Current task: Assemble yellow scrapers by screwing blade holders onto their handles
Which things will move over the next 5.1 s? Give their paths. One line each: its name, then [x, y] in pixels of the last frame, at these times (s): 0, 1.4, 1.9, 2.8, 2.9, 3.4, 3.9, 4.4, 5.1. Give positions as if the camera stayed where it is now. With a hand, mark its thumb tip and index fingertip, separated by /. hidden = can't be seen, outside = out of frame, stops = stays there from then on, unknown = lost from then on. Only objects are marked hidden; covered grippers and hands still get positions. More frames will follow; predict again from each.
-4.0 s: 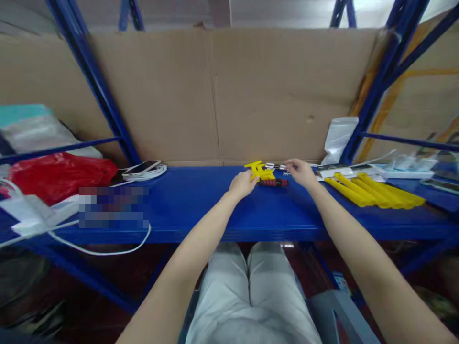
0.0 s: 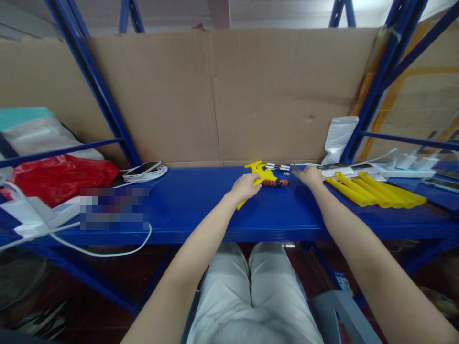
yellow scraper handle: [248, 192] [253, 179] [253, 176] [252, 188] [252, 188] [252, 188] [252, 188] [251, 187] [246, 185]
metal scraper blade: hidden [263, 171] [265, 169] [276, 181] [276, 181] [277, 182] [278, 183] [275, 177] [263, 176]
left hand: [260, 184]/[261, 179] [255, 182]/[257, 178] [256, 182]/[264, 173] [265, 186]/[273, 179] [266, 186]/[274, 179] [266, 187]/[275, 178] [267, 187]/[274, 180] [264, 184]/[272, 174] [254, 182]/[259, 172]

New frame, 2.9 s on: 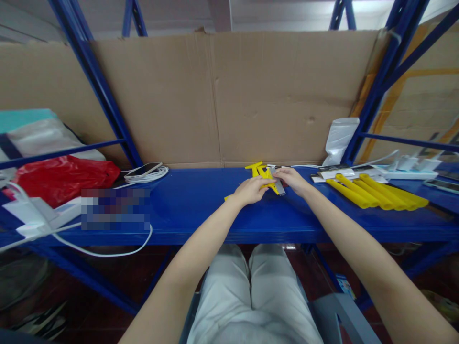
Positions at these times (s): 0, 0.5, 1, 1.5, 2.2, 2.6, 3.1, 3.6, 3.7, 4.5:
metal scraper blade: [277, 183] [278, 184] [278, 184] [275, 178] [264, 177] stops
yellow blade holder plate: hidden hidden hidden hidden [269, 175] [269, 175] [271, 176] [272, 177] [273, 177] [290, 167]
left hand: [267, 188]/[275, 181] [267, 189]/[275, 179] [268, 189]/[275, 181] [265, 185]/[273, 176] [255, 183]/[259, 173] [256, 185]/[261, 174] stops
right hand: [271, 174]/[274, 177] [272, 174]/[277, 178] [271, 174]/[275, 177] [276, 169]/[274, 174] [275, 178]/[270, 181] [276, 178]/[276, 182] [275, 177]/[274, 180] [274, 177]/[276, 180] [276, 176]/[276, 178] [291, 161]/[289, 162]

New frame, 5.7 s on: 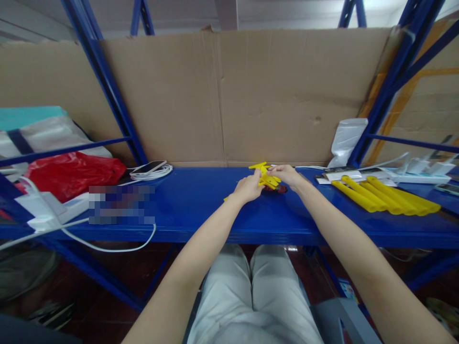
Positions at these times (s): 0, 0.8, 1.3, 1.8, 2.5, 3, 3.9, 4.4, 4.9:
yellow scraper handle: [250, 188] [251, 188] [251, 189] [251, 190] [251, 190] [251, 190] [250, 187] [249, 188] [251, 172]
yellow blade holder plate: [271, 181] [271, 179] [271, 183] [271, 185] [273, 187] [273, 186] [269, 178] [268, 178] [259, 162]
left hand: [263, 186]/[260, 177] [263, 184]/[268, 174] [264, 188]/[268, 180] [265, 189]/[270, 182] [266, 190]/[269, 184] [266, 189]/[270, 184] [262, 183]/[262, 169] [257, 184]/[260, 171] [253, 172]/[254, 157]
right hand: [264, 173]/[269, 175] [289, 168]/[285, 167] [294, 180]/[287, 175] [291, 180]/[289, 181] [268, 175]/[270, 176] [269, 176]/[269, 176] [266, 176]/[267, 176] [267, 174]/[264, 176] [300, 179]/[294, 174]

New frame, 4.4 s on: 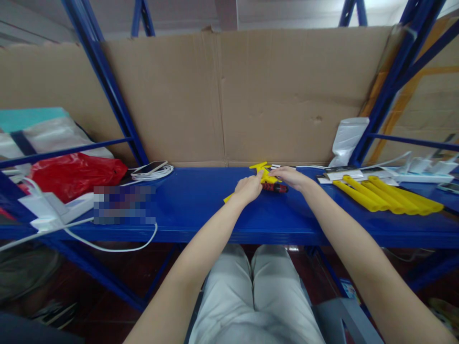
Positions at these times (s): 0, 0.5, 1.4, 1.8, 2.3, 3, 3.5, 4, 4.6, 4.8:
yellow scraper handle: [250, 188] [252, 172] [249, 194] stops
yellow blade holder plate: [269, 178] [259, 162] [259, 173] [259, 172] [259, 172] [258, 172] [258, 171] [254, 172] [249, 171] [250, 172]
red and black screwdriver: [273, 188] [273, 188] [273, 188] [273, 188] [273, 188] [273, 188] [273, 188] [270, 186] [279, 168] [287, 164]
left hand: [258, 184]/[261, 171] [254, 172]/[255, 157] [260, 181]/[260, 178] [261, 182]/[260, 178] [261, 182]/[263, 179] [261, 182]/[265, 176] [261, 181]/[262, 177] [257, 180]/[257, 177] stops
right hand: [268, 174]/[265, 176] [301, 178]/[295, 174] [297, 179]/[293, 178] [294, 182]/[292, 186] [267, 171]/[273, 173] [264, 175]/[268, 176] [263, 173]/[270, 170] [273, 189]/[281, 190] [288, 150]/[293, 157] [304, 141]/[305, 150]

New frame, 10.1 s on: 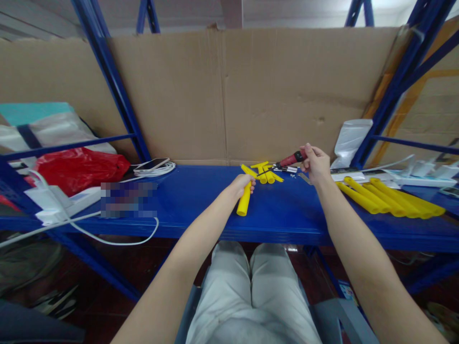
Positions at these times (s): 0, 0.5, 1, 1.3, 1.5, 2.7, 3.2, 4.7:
right hand: [306, 142]/[302, 149] [308, 141]/[309, 150] [309, 140]/[306, 148] [309, 141]/[312, 152] [309, 141]/[310, 153] [304, 144]/[308, 151] [308, 142]/[304, 150] [303, 144]/[307, 155]

